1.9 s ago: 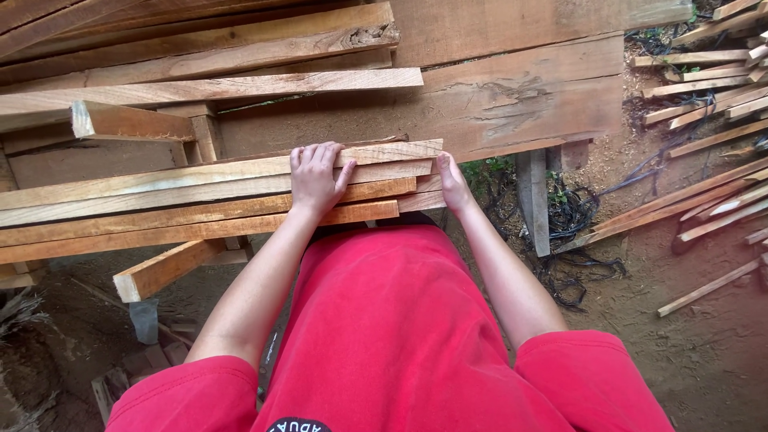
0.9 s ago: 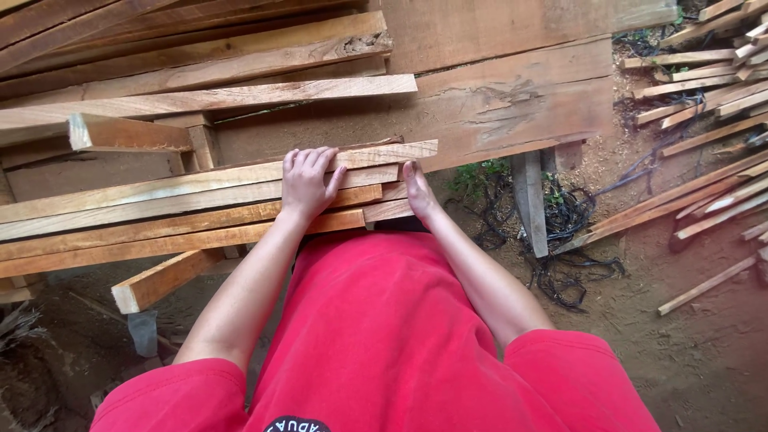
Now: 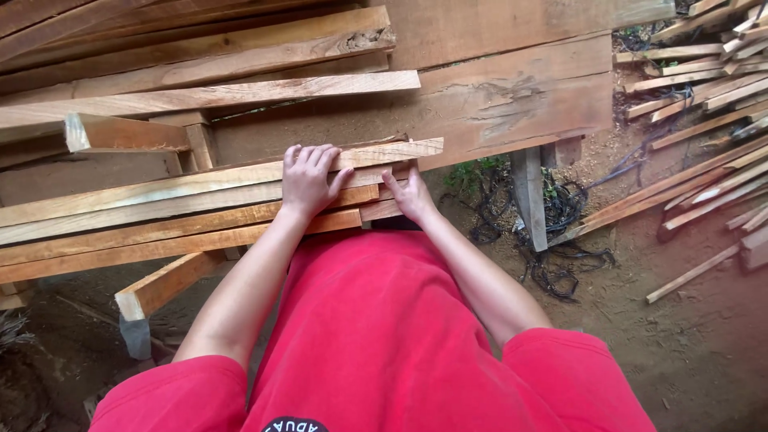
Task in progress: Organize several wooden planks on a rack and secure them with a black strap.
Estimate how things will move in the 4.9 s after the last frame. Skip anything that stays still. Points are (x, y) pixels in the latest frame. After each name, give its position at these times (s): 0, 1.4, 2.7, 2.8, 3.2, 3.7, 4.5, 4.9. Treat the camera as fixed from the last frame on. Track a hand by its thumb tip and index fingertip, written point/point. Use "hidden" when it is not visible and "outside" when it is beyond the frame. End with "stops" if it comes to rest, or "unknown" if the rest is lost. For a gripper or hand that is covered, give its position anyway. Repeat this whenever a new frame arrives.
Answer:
right hand: (383, 175)/(405, 164) (438, 139)/(428, 130) (384, 182)/(388, 164) (382, 181)/(387, 163) (400, 178)/(409, 160) (406, 164)/(410, 162) (370, 198)/(367, 183) (372, 195)/(368, 184)

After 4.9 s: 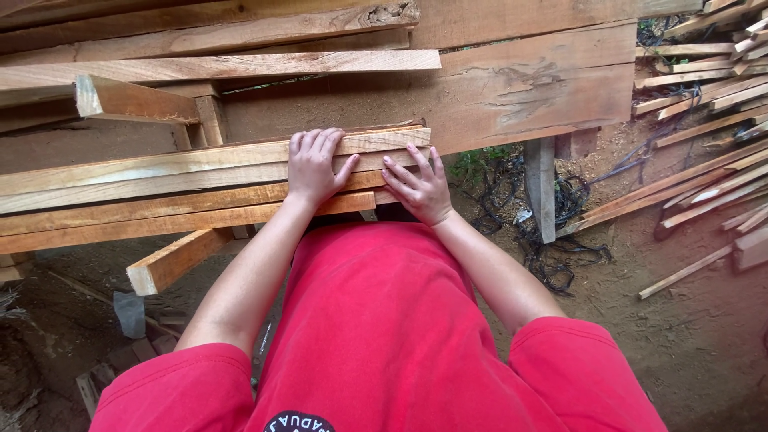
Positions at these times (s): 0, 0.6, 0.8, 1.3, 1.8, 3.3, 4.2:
right hand: (384, 183)/(381, 171) (385, 187)/(388, 169) (381, 187)/(389, 167) (380, 189)/(388, 177) (391, 185)/(392, 168) (364, 205)/(370, 166) (427, 202)/(429, 180)

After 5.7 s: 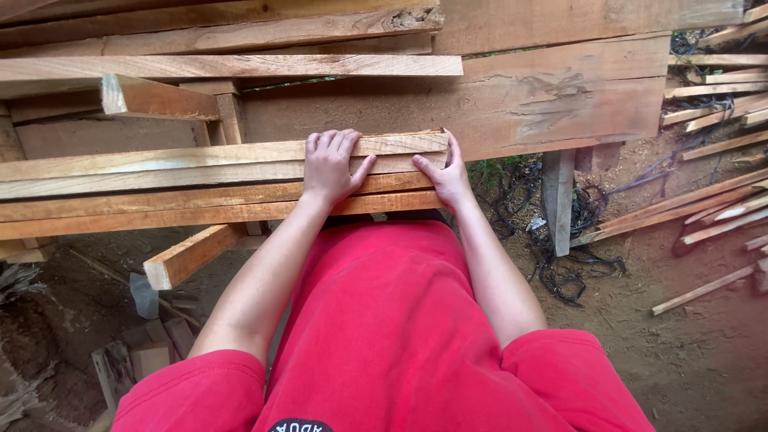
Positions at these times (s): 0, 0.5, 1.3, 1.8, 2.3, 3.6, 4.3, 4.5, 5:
bundle of wooden planks: (222, 186) (234, 187) (194, 186) (154, 191) (157, 189) (62, 196) (72, 196) (82, 189) (88, 184)
left hand: (373, 157)/(361, 134) (375, 158)/(363, 135) (347, 156)/(338, 139) (215, 131)/(216, 135) (194, 145)/(189, 152) (62, 217)/(89, 246) (38, 196)/(99, 197) (51, 188)/(118, 193) (30, 191)/(90, 194)
right hand: (407, 158)/(439, 129) (455, 138)/(433, 146) (336, 129)/(339, 119) (307, 143)/(317, 142) (245, 156)/(249, 153) (51, 189)/(117, 167) (42, 196)/(104, 165) (66, 190)/(123, 157) (14, 174)/(91, 154)

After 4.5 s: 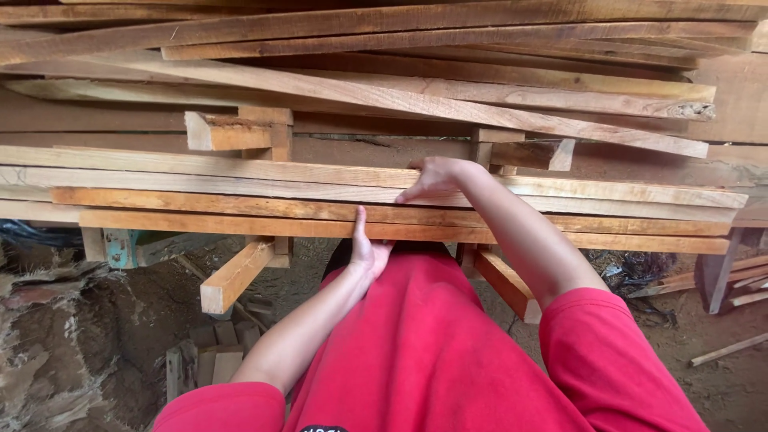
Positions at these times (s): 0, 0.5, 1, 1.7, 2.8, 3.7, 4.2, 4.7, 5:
bundle of wooden planks: (378, 204) (379, 200) (384, 206) (388, 201) (387, 192) (365, 191) (363, 193) (358, 193) (375, 193)
left hand: (358, 200)/(371, 208) (317, 199)/(328, 204) (336, 203)/(347, 209) (312, 201)/(332, 212) (351, 223)/(356, 235) (302, 197)/(311, 195) (299, 201)/(312, 198) (298, 196)/(312, 195) (307, 194)/(322, 193)
right hand: (399, 207)/(410, 179) (373, 190)/(394, 174) (391, 201)/(409, 183) (456, 227)/(447, 248) (432, 226)/(422, 236) (366, 181)/(397, 169) (364, 182)/(393, 169) (361, 187)/(383, 161) (360, 171)/(394, 172)

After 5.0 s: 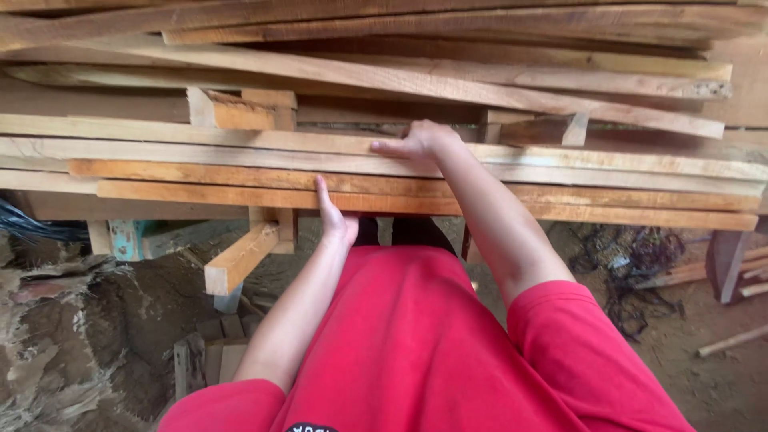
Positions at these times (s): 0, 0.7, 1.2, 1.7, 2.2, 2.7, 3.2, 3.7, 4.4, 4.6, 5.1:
bundle of wooden planks: (384, 174) (385, 172) (387, 164) (389, 167) (380, 160) (381, 154) (382, 153) (389, 155) (393, 164) stops
left hand: (316, 174)/(330, 176) (312, 180)/(324, 180) (383, 221)/(380, 213) (372, 210)/(375, 149) (370, 213)/(373, 153) (365, 217)/(371, 154) (369, 217)/(369, 153) (290, 225)/(297, 186) (241, 193)/(215, 147) stops
right hand: (371, 149)/(404, 152) (374, 153)/(401, 148) (381, 210)/(404, 137) (408, 218)/(399, 149) (406, 224)/(400, 155) (404, 223)/(416, 172) (396, 223)/(413, 173) (299, 197)/(311, 141) (273, 197)/(313, 133) stops

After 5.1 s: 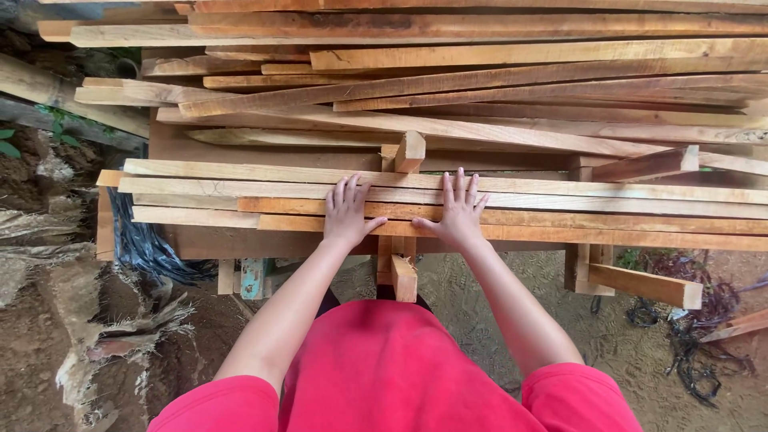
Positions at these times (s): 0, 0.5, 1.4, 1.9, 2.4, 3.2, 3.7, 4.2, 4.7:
bundle of wooden planks: (462, 208) (458, 202) (433, 199) (433, 199) (433, 199) (433, 199) (433, 199) (430, 199) (436, 203)
black strap: hidden hidden (122, 265) (109, 252) (90, 249) (244, 207) (345, 196) (363, 206) (366, 205)
left hand: (386, 220)/(369, 184) (326, 222)/(319, 197) (121, 259)/(114, 253) (96, 250)/(92, 242) (89, 247)/(84, 237) (179, 214)/(181, 209) (294, 193)/(292, 182) (338, 192)/(307, 166) (344, 192)/(312, 166)
right hand: (414, 223)/(445, 174) (312, 207)/(314, 181) (132, 257)/(134, 248) (114, 254)/(120, 245) (82, 246)/(90, 235) (199, 168)/(204, 162) (301, 159)/(317, 157) (330, 157)/(334, 167) (338, 159)/(333, 165)

